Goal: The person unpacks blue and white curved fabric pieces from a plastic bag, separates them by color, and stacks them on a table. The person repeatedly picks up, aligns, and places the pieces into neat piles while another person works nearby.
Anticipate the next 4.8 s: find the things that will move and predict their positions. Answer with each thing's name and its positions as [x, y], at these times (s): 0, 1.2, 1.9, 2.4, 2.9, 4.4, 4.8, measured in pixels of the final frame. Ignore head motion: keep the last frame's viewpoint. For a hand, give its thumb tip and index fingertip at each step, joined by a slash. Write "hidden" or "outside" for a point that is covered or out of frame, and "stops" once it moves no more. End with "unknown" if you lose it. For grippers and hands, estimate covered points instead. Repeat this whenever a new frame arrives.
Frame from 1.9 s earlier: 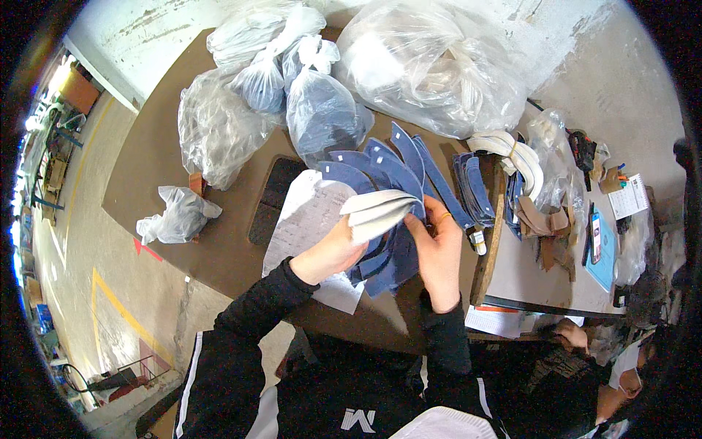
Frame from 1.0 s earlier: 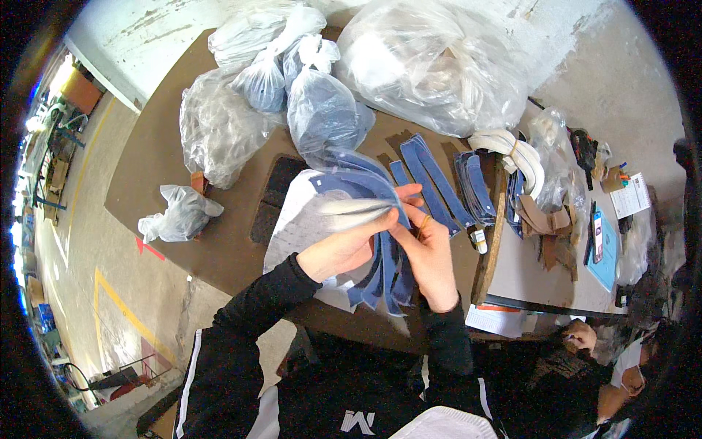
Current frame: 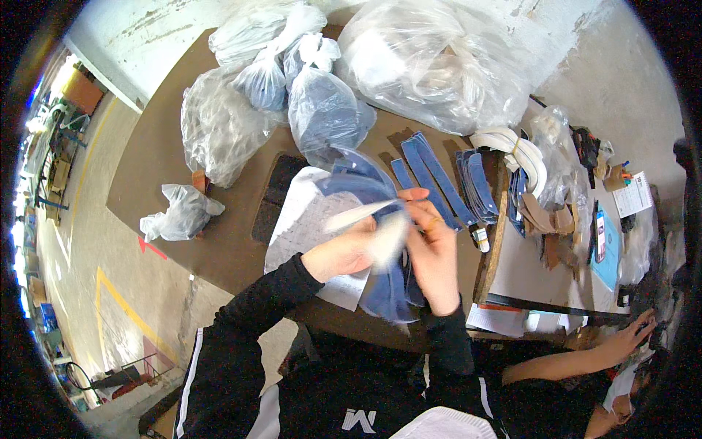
stack of long curved blue fabric pieces: [389, 225] [364, 213] [362, 210] [370, 213] [381, 222] [365, 209] [373, 203]
yellow rubber band: hidden [401, 234] [411, 229] [430, 226] [445, 233] [399, 230] [407, 225]
left hand: [389, 217]/[415, 197] [341, 177]/[397, 177] [358, 169]/[375, 172] [383, 188]/[392, 190] [388, 195]/[401, 194] [350, 165]/[367, 164] [362, 172]/[379, 174]
right hand: [404, 222]/[398, 207] [367, 233]/[380, 207] [376, 224]/[385, 198] [395, 216]/[398, 206] [411, 215]/[414, 200] [360, 239]/[395, 184] [380, 225]/[386, 195]

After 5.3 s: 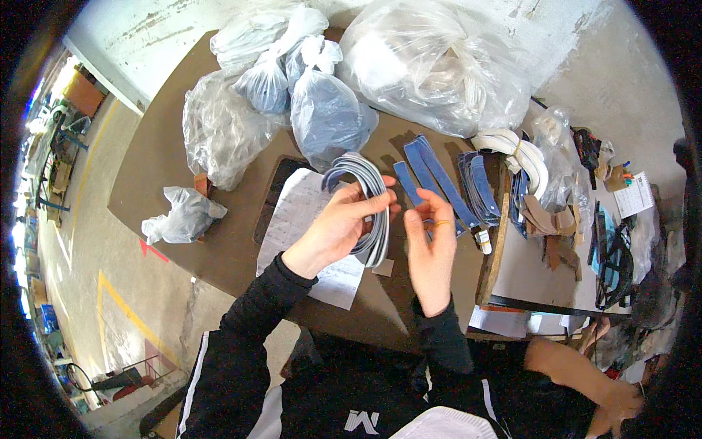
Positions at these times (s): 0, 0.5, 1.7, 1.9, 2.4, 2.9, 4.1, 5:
stack of long curved blue fabric pieces: [375, 203] [396, 223] [400, 232] [402, 225] [406, 231] [380, 210] [412, 236] [425, 262]
yellow rubber band: [441, 223] [454, 222] [450, 226] [452, 224] [459, 226] [434, 220] [444, 276] [466, 308]
left hand: [387, 195]/[393, 183] [410, 232]/[413, 231] [413, 246]/[389, 247] [408, 244]/[387, 241] [405, 246]/[413, 223] [374, 188]/[390, 186] [376, 212]/[383, 190] [393, 257]/[393, 237]
right hand: [410, 214]/[417, 194] [416, 217]/[418, 207] [414, 224]/[417, 215] [412, 222]/[419, 212] [418, 221]/[426, 211] [396, 224]/[412, 193] [428, 267]/[436, 248] [438, 293]/[456, 270]

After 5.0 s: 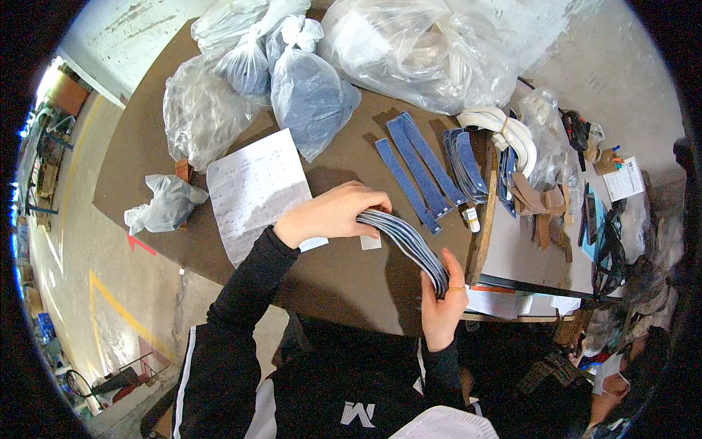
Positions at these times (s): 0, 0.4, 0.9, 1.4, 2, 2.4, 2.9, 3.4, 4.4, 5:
stack of long curved blue fabric pieces: [411, 241] [411, 238] [411, 247] [403, 225] [402, 224] [402, 227] [402, 222] [400, 222] stops
blue fabric strip: [432, 157] [432, 157] [432, 157] [432, 157] [432, 157] [432, 157] [426, 151] [446, 149] [437, 155] hidden
blue fabric strip: [418, 168] [418, 168] [418, 168] [418, 168] [418, 168] [418, 168] [418, 168] [418, 168] [426, 141] hidden
yellow rubber band: [455, 289] [448, 287] [459, 293] [446, 269] [440, 260] [468, 259] hidden hidden hidden [435, 181]
left hand: [379, 237]/[378, 217] [381, 241]/[383, 218] [377, 239]/[379, 223] [369, 200]/[376, 175] [361, 201]/[373, 167] [362, 201]/[371, 168] [364, 192]/[372, 151] [363, 186]/[368, 150] [358, 178]/[364, 152] [354, 176]/[359, 153]
right hand: [426, 273]/[443, 249] [420, 280]/[440, 254] [429, 280]/[443, 259] [419, 264]/[432, 241] [410, 260]/[428, 241] [435, 248]/[446, 230] [433, 166]/[438, 152] [448, 155]/[447, 145] [437, 171]/[437, 155] [419, 186]/[422, 167]

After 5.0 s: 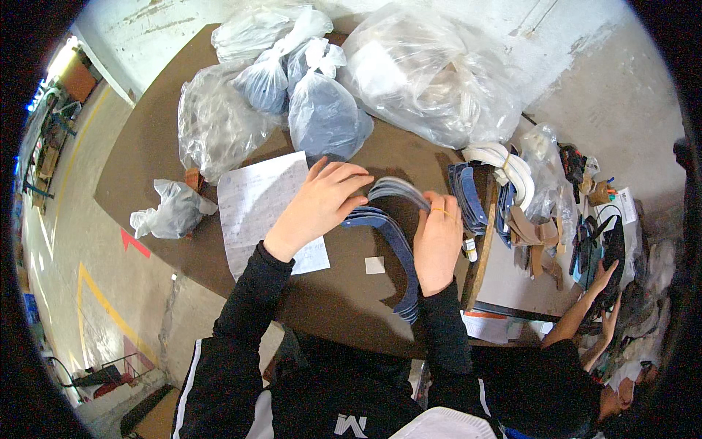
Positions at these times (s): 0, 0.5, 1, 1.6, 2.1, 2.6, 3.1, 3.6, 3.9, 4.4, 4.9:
stack of long curved blue fabric pieces: [400, 248] [402, 254] [400, 250] [402, 250] [400, 253] [407, 251] [419, 242] [381, 230] [376, 227] stops
stack of short blue fabric pieces: [468, 198] [468, 198] [468, 198] [468, 198] [468, 198] [468, 198] [468, 198] [468, 198] [468, 198] [457, 188] [444, 185]
yellow rubber band: [439, 211] [427, 238] [414, 266] [427, 270] [422, 275] [429, 257] hidden hidden hidden hidden hidden
left hand: [363, 202]/[370, 180] [377, 211]/[387, 171] [379, 257]/[401, 225] [387, 251]/[408, 232] [384, 253]/[405, 237] [385, 244]/[411, 230] [402, 235]/[413, 210] [375, 188]/[411, 197] [370, 191]/[394, 201] [361, 185]/[385, 194] [363, 185]/[389, 192]
right hand: [423, 215]/[427, 197] [440, 223]/[446, 203] [391, 268]/[397, 253] [409, 260]/[419, 241] [401, 269]/[419, 244] [402, 260]/[416, 246] [423, 239]/[411, 247] [401, 228]/[373, 236] [461, 211]/[456, 207] [457, 198]/[470, 185] [444, 194]/[456, 185]

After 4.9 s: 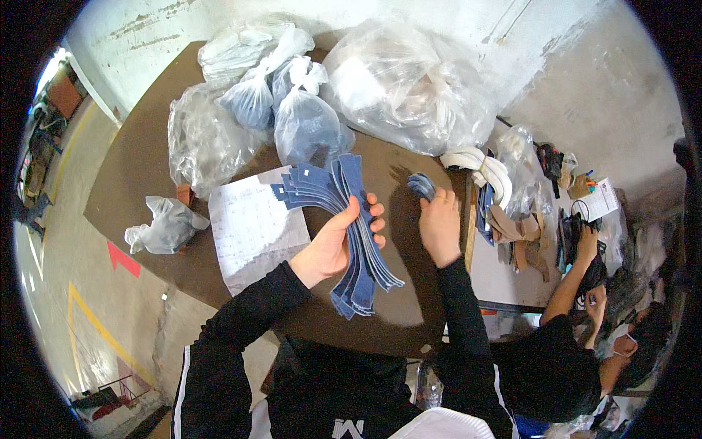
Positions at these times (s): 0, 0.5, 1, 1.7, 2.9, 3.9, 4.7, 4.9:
stack of long curved blue fabric pieces: [359, 233] [368, 234] [369, 228] [368, 221] [372, 249] [401, 323] [426, 273] [396, 320]
stack of short blue fabric pieces: [424, 191] [391, 229] [373, 215] [371, 209] [401, 235] hidden hidden hidden
yellow rubber band: hidden hidden hidden hidden hidden [416, 278] [472, 265] [444, 288]
left hand: [349, 195]/[373, 200] [363, 202]/[392, 201] [395, 220]/[407, 206] [395, 214]/[397, 198] [397, 259]/[404, 228] [398, 335]/[395, 321] [425, 284]/[433, 267] [408, 325]/[412, 319]
right hand: [425, 200]/[437, 191] [398, 209]/[383, 198] [402, 205]/[417, 171] [415, 206]/[420, 201] [397, 239]/[392, 210] [391, 311]/[367, 236] [445, 264]/[443, 217] [411, 304]/[403, 236]

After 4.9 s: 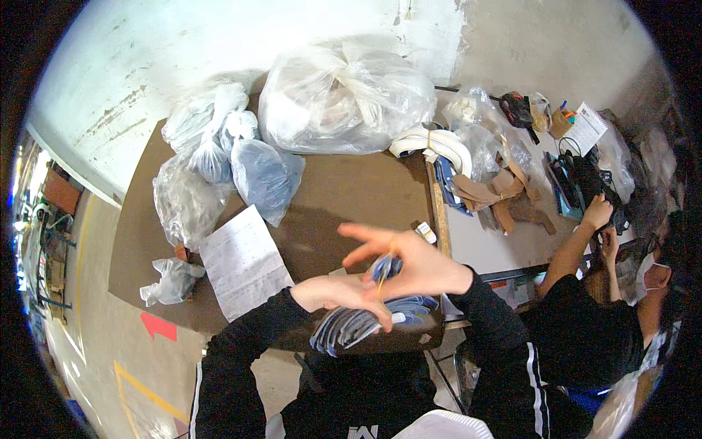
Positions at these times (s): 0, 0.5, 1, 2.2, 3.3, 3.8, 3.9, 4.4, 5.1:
stack of long curved blue fabric pieces: [367, 316] [346, 220] [353, 204] [329, 178] stops
small banded bundle of fabric tabs: [426, 233] [426, 233] [426, 233] [349, 235] [348, 261] [346, 260] [346, 260] [352, 257] [354, 252]
yellow rubber band: [384, 274] [372, 220] [352, 203] [329, 174] stops
left hand: [389, 319]/[395, 313] [347, 225]/[360, 202] [329, 211]/[349, 196] [347, 247]/[349, 222] [347, 257]/[345, 238] [348, 258]/[331, 249] [348, 258]/[331, 249] [340, 250]/[332, 247] [342, 246]/[336, 241]
right hand: [369, 297]/[346, 236] [406, 230]/[399, 219] [351, 223]/[373, 188] [340, 248]/[336, 220] [348, 260]/[349, 250] [338, 265]/[346, 245] [338, 265]/[346, 245] [349, 256]/[355, 247] [347, 253]/[351, 240]

